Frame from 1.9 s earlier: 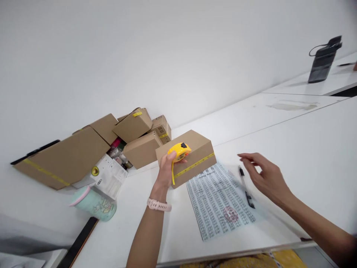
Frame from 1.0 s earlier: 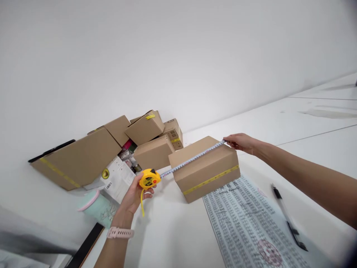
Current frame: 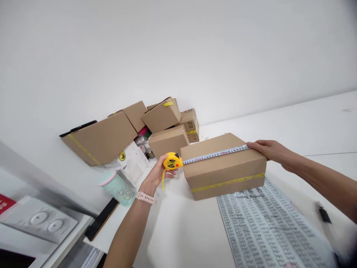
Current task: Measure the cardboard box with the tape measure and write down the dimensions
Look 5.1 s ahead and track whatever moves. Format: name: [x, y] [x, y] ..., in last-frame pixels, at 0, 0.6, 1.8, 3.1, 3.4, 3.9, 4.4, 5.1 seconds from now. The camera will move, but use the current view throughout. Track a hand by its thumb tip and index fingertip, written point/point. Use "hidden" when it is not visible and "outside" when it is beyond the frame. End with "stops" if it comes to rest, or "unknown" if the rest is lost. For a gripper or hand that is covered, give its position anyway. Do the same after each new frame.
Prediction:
yellow tape measure: [172, 162] [171, 165] [231, 211] [220, 197] [220, 198] [201, 199] [177, 188] [244, 261]
cardboard box with yellow tape: [223, 166] [223, 166] [224, 169] [230, 170] [230, 170] [229, 170] [232, 174] [237, 165]
left hand: [169, 156]/[175, 161] [169, 158]/[176, 162] [218, 187]/[245, 203] [217, 176]/[231, 188] [216, 181]/[230, 191] [198, 190]/[210, 186] [179, 184]/[182, 178] outside/[244, 223]
right hand: [246, 142]/[249, 152] [237, 140]/[245, 145] [249, 171]/[241, 163] [218, 139]/[214, 143] [217, 139]/[214, 143] [232, 126]/[226, 128] [263, 160]/[254, 149] [254, 136]/[242, 128]

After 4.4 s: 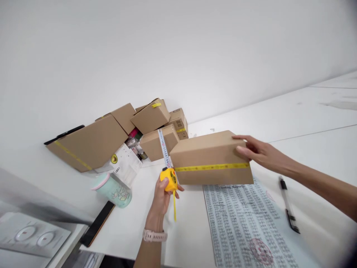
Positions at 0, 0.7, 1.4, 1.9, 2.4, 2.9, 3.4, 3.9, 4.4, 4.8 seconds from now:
yellow tape measure: [169, 179] [223, 222] [231, 228] [236, 229] [200, 232] [174, 195] [189, 192] outside outside [226, 201]
cardboard box with yellow tape: [211, 159] [214, 151] [214, 154] [215, 155] [214, 154] [216, 161] [223, 156] stops
left hand: [170, 175]/[173, 170] [230, 235]/[223, 197] [237, 239]/[229, 202] [250, 251]/[234, 206] [206, 252]/[194, 201] [173, 197]/[173, 182] [197, 195]/[189, 180] outside outside/[248, 225] [228, 212]/[226, 184]
right hand: [236, 146]/[231, 139] [229, 127]/[220, 122] [221, 132]/[207, 131] [224, 133]/[208, 131] [229, 132]/[219, 120] [250, 147]/[250, 132] [270, 154]/[268, 143] [352, 201]/[330, 185] [315, 260]/[302, 250] [282, 192]/[290, 188]

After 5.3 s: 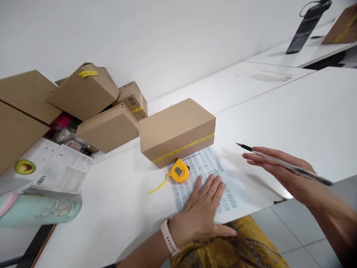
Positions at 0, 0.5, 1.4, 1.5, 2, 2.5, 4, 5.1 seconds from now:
black and clear pen: [284, 165] [255, 164] [255, 156] [255, 156] [253, 156] [254, 154] stops
left hand: [242, 237]/[229, 184] [246, 226]/[230, 179] unknown
right hand: [264, 160]/[252, 150] [229, 157]/[226, 158] [223, 161]/[232, 168] [223, 161]/[230, 168] [222, 162]/[230, 169] [223, 161]/[232, 168] stops

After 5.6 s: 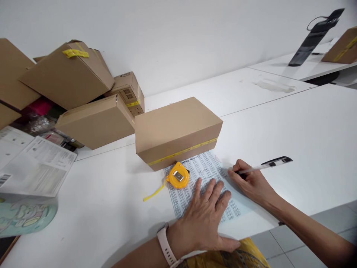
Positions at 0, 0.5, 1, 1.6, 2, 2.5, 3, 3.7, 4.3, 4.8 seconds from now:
yellow tape measure: [178, 176] [178, 176] [178, 176] [178, 176] [178, 176] [178, 176] [183, 175] [151, 169] [98, 145] [115, 141]
black and clear pen: [261, 167] [261, 166] [266, 166] [262, 165] [262, 165] [249, 177] [244, 179] stops
right hand: [227, 172]/[236, 178] [227, 170]/[237, 177] [229, 168]/[238, 176] [228, 170]/[237, 177] [228, 170]/[237, 177] [246, 165]/[233, 158] [253, 161]/[244, 151] [222, 111]/[223, 128] [202, 103]/[205, 112] [199, 105]/[202, 117]

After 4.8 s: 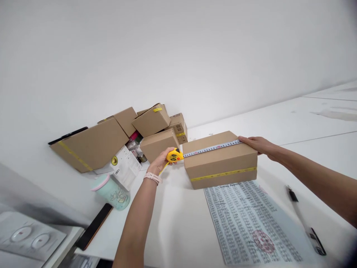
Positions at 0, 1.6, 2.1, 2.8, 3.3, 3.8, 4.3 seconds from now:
yellow tape measure: [175, 156] [239, 181] [191, 189] [191, 174] [245, 210] stops
cardboard box with yellow tape: [220, 160] [220, 160] [220, 160] [212, 149] stops
left hand: [175, 148]/[178, 151] [233, 165]/[241, 174] [188, 180]/[188, 178] [193, 167]/[188, 162] [246, 201]/[239, 195] [250, 200]/[242, 194] [249, 203]/[238, 192]
right hand: [238, 136]/[242, 146] [210, 134]/[211, 139] [259, 141]/[249, 142] [221, 124]/[219, 129] [222, 126]/[214, 126] [221, 131]/[205, 131] [220, 130]/[205, 131]

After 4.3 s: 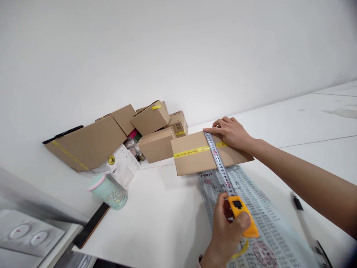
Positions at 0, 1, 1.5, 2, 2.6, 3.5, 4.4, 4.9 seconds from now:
yellow tape measure: [243, 217] [241, 242] outside outside [231, 220] [209, 195] stops
cardboard box with yellow tape: [211, 152] [211, 155] [209, 169] [204, 160] stops
black and clear pen: [309, 229] [309, 229] [309, 229] [309, 229] [318, 234] [315, 213] [291, 198] [286, 196]
left hand: [248, 213]/[236, 198] [240, 238]/[229, 207] outside/[238, 255] outside/[234, 247] [230, 231]/[237, 214] [286, 266]/[265, 218] [280, 254]/[266, 219] [280, 252]/[266, 219]
right hand: [220, 130]/[204, 131] [221, 131]/[207, 128] [247, 170]/[230, 160] [305, 233]/[289, 222] [296, 212]/[294, 199] [291, 192]/[272, 193] [261, 201]/[270, 208] [261, 201]/[272, 213]

